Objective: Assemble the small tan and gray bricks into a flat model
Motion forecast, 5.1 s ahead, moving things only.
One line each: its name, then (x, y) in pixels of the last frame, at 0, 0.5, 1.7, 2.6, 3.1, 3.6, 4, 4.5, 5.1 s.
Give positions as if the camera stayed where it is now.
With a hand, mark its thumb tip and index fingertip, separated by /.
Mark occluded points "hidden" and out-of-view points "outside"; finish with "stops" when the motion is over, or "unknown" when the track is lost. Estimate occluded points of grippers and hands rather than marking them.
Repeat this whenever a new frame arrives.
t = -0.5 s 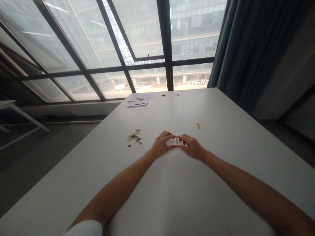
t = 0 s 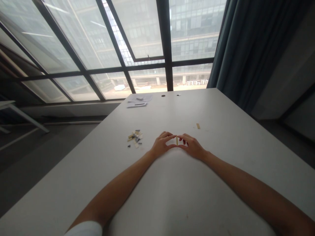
left hand: (177, 146)/(178, 136) (177, 145)/(177, 140) (177, 147)/(180, 141) (174, 140)/(174, 139) (173, 139)/(174, 138) (173, 139)/(174, 138) (173, 139)/(174, 138) (173, 139)/(174, 138) (174, 135)/(176, 135)
right hand: (179, 145)/(176, 138) (179, 144)/(177, 138) (180, 141)/(181, 141) (182, 142)/(180, 142) (181, 143)/(179, 143) (181, 143)/(179, 142) (181, 142)/(179, 143) (180, 142)/(179, 143) (182, 138)/(180, 139)

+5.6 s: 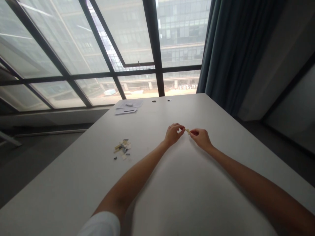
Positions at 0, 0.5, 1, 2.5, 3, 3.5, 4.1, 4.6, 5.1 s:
long thin tan brick: (188, 131) (195, 129) (193, 132) stops
left hand: (184, 130)/(185, 129) (185, 129)/(186, 127) (186, 132)/(186, 131) (188, 133)/(187, 131) (188, 133)/(187, 131) (188, 133)/(187, 131) (183, 127)/(185, 127) (180, 130)/(183, 128) (163, 153)/(166, 153)
right hand: (190, 133)/(189, 133) (198, 132)/(197, 132) (197, 133)/(195, 133) (193, 134)/(191, 133) (193, 134)/(191, 133) (192, 134)/(191, 133) (197, 128)/(193, 128) (189, 127)/(184, 128) (169, 148)/(167, 149)

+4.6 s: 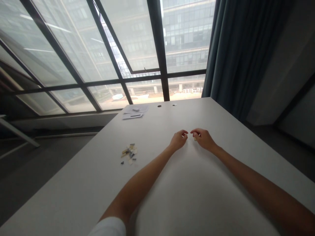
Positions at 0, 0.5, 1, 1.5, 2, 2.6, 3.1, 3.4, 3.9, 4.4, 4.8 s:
long thin tan brick: hidden hidden hidden hidden hidden (126, 154) (125, 155) (125, 155) (124, 154) (168, 152) (172, 154)
left hand: (185, 136)/(188, 134) (169, 158)/(172, 158) (170, 160)/(172, 161) (168, 159)/(172, 159) (158, 148)/(162, 147) (125, 153)/(123, 154) (123, 157)/(123, 156) (123, 156)/(124, 157) (122, 155)/(121, 157) (164, 154)/(164, 154) (169, 155)/(170, 155)
right hand: (195, 133)/(190, 134) (175, 154)/(173, 155) (174, 157)/(173, 160) (174, 156)/(172, 158) (173, 156)/(172, 156) (173, 157)/(171, 155) (173, 156)/(172, 155) (173, 157)/(172, 155) (173, 156)/(172, 155) (174, 155)/(172, 151) (176, 154)/(175, 153)

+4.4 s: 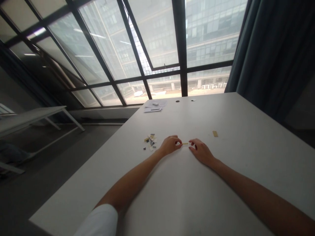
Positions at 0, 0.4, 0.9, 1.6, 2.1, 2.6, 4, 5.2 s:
left hand: (181, 145)/(181, 145) (186, 146)/(187, 147) (185, 146)/(187, 146) (185, 145)/(186, 145) (185, 145)/(187, 145) (185, 143)/(187, 143) (189, 149)/(190, 142) (189, 150)/(190, 141)
right hand: (191, 147)/(189, 143) (193, 146)/(192, 146) (194, 145)/(193, 146) (194, 145)/(193, 146) (194, 145)/(193, 147) (193, 147)/(193, 148) (191, 149)/(192, 150) (193, 146)/(189, 142)

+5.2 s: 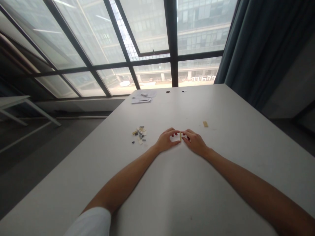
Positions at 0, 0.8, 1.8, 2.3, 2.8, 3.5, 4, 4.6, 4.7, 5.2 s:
left hand: (180, 142)/(181, 133) (179, 141)/(182, 132) (179, 139)/(182, 136) (179, 137)/(179, 138) (178, 138)/(179, 137) (175, 134)/(176, 133) stops

